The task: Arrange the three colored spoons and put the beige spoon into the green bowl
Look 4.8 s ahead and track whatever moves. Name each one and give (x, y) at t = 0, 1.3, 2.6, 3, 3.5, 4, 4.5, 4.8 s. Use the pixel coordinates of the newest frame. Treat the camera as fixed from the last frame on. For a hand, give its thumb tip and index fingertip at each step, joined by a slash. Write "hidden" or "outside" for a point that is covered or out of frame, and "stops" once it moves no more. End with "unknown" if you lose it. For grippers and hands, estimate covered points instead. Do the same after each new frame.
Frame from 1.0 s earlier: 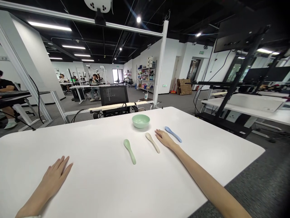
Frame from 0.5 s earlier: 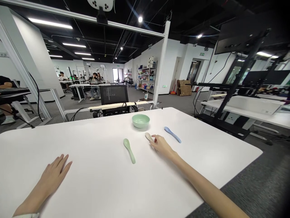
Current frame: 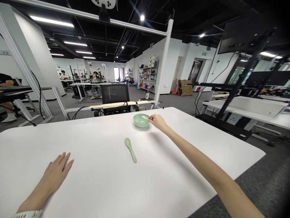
beige spoon: (149, 119) (145, 123) (147, 118) (155, 139) stops
blue spoon: (174, 134) (174, 134) (174, 134) (174, 134) (174, 134) (173, 133) (131, 147) (125, 157)
left hand: (68, 164)/(68, 156) (70, 163)/(68, 155) (71, 163)/(68, 155) (71, 163)/(68, 155) (71, 163)/(68, 155) (73, 161)/(73, 151) (125, 157)/(129, 148) (122, 155)/(122, 158)
right hand: (150, 120)/(149, 121) (159, 136)/(157, 134) (145, 118)/(147, 121) (154, 138)/(154, 142) (155, 140)/(154, 141) (172, 134)/(175, 134) (134, 150)/(134, 150) (122, 155)/(128, 156)

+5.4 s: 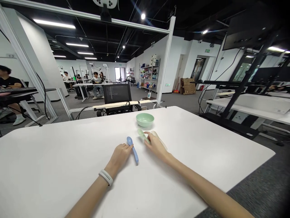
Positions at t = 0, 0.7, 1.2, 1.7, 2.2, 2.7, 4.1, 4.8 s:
green spoon: (145, 139) (175, 133) stops
left hand: (128, 149)/(133, 147) (133, 153)/(137, 148) (140, 155)/(138, 146) (140, 155)/(137, 150) stops
right hand: (146, 141)/(143, 134) (176, 135)/(173, 132) (177, 133)/(176, 133) (178, 134)/(177, 133) (177, 134)/(177, 134) (178, 134)/(177, 133) (177, 133)/(177, 133) (176, 132)/(177, 133)

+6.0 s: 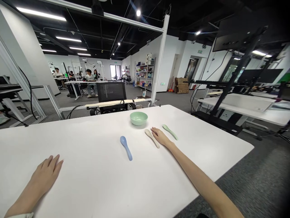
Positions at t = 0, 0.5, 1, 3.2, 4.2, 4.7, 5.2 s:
beige spoon: (152, 138) (152, 138) (152, 137) (141, 120) (141, 120) (143, 113) (173, 123)
right hand: (153, 132)/(150, 130) (153, 132)/(149, 130) (151, 134)/(150, 131) (157, 132)/(153, 130) (141, 116)/(141, 116) (144, 112)/(143, 113) (170, 129)/(174, 131)

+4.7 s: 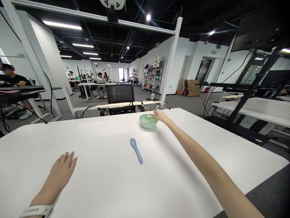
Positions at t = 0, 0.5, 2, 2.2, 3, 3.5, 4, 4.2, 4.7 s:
beige spoon: (153, 115) (185, 128) (163, 134) (162, 133) (171, 129) (178, 135) stops
green spoon: hidden (182, 137) (162, 140) stops
right hand: (154, 115)/(153, 115) (182, 133)/(186, 136) (161, 141)/(166, 142) (161, 141)/(166, 142) (171, 132)/(173, 138) (180, 137)/(180, 137) stops

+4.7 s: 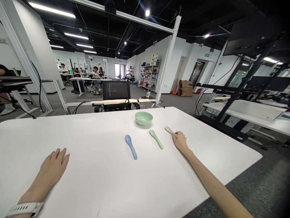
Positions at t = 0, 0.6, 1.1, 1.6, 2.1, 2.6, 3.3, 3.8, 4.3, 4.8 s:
beige spoon: (172, 133) (172, 133) (172, 133) (173, 134) (173, 134) (173, 134) (173, 133) (150, 117) (146, 120) (147, 120)
right hand: (174, 134)/(174, 134) (174, 134)/(175, 134) (174, 133)/(175, 133) (164, 133)/(160, 130) (160, 134)/(155, 132) (159, 135)/(155, 132) (173, 133)/(172, 133) (153, 117)/(151, 118) (149, 116)/(148, 117) (163, 133)/(160, 130)

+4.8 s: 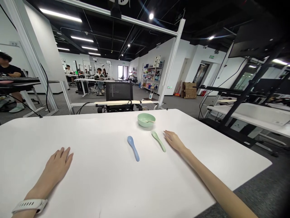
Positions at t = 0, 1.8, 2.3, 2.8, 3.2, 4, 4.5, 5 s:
beige spoon: (149, 122) (165, 119) (177, 133) stops
green spoon: (159, 141) (159, 141) (159, 141) (159, 141) (159, 141) (126, 150) (130, 149) (135, 147)
blue spoon: (134, 148) (134, 148) (134, 148) (134, 148) (134, 148) (133, 145) (141, 142) (156, 140)
left hand: (65, 161)/(70, 155) (66, 159)/(71, 157) (64, 159)/(69, 155) (63, 160)/(69, 155) (71, 152)/(73, 145) (121, 151)/(126, 151) (127, 147)/(130, 147) (133, 145)/(136, 146)
right hand: (165, 135)/(162, 132) (163, 118)/(164, 120) (176, 131)/(176, 135) (176, 133)/(177, 134) (164, 134)/(165, 131) (128, 151)/(129, 138) (142, 144)/(140, 135) (157, 142)/(155, 133)

